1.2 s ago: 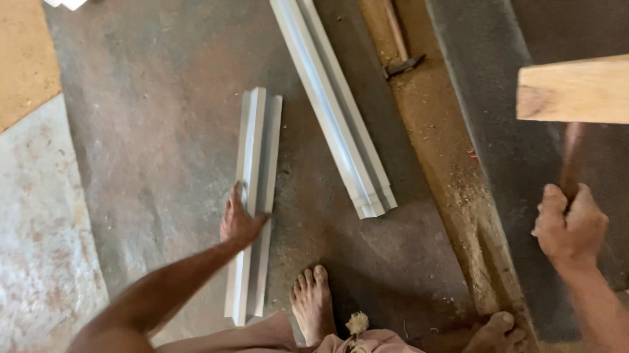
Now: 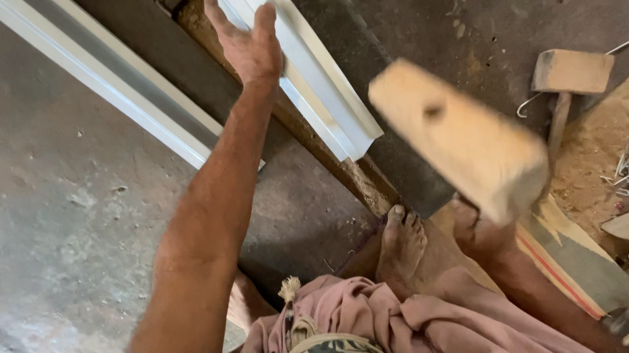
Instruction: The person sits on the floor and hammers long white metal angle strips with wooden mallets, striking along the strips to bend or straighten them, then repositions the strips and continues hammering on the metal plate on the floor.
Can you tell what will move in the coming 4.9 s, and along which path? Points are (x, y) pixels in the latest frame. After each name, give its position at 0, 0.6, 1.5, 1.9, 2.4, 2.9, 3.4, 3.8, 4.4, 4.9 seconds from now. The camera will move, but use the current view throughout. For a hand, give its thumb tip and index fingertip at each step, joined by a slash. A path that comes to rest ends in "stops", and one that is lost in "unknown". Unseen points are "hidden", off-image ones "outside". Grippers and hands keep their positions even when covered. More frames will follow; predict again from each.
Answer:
short white folded metal strip: (285, 54) (305, 65) (322, 95) (328, 101) (334, 111) (282, 25) (290, 22) (298, 69) (310, 78) (311, 83)
wooden mallet with pale head and dark handle: (467, 157) (519, 76) outside outside outside (605, 40) (504, 102) (466, 186) (547, 129) (395, 54)
left hand: (267, 13)/outside (277, 21)/(232, 10) (326, 84)/(287, 77) (340, 101)/(300, 93) (345, 116)/(304, 107) (280, 53)/outside (320, 16)/outside (274, 34)/(226, 21) (302, 44)/(248, 28) (316, 57)/(272, 53)
right hand: (458, 197)/(456, 190) (461, 155)/(466, 148) (400, 85)/(415, 85) (397, 30)/(406, 25) outside (573, 85)/(540, 113) (483, 170)/(488, 172) (469, 208)/(477, 203) (487, 182)/(490, 173) (420, 131)/(438, 127)

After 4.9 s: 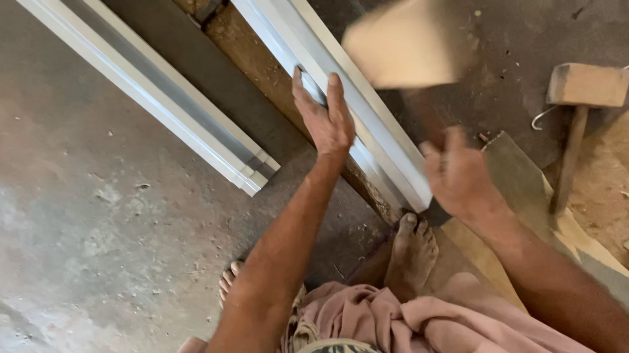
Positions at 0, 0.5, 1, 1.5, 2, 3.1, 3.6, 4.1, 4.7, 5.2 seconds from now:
short white folded metal strip: (329, 98) (334, 99) (335, 101) (313, 122) outside hidden (440, 19) (324, 23) (320, 56) (326, 64)
wooden mallet with pale head and dark handle: (411, 74) outside outside (463, 63) (463, 63) (463, 63) (463, 63) (463, 63) (463, 63) (516, 87)
left hand: (336, 75)/(294, 70) (349, 99)/(307, 92) (357, 118)/(315, 107) (327, 115)/(260, 96) outside unknown
right hand: (433, 147)/(450, 144) (437, 82)/(449, 69) (352, 2)/outside (454, 117)/(479, 90) outside unknown

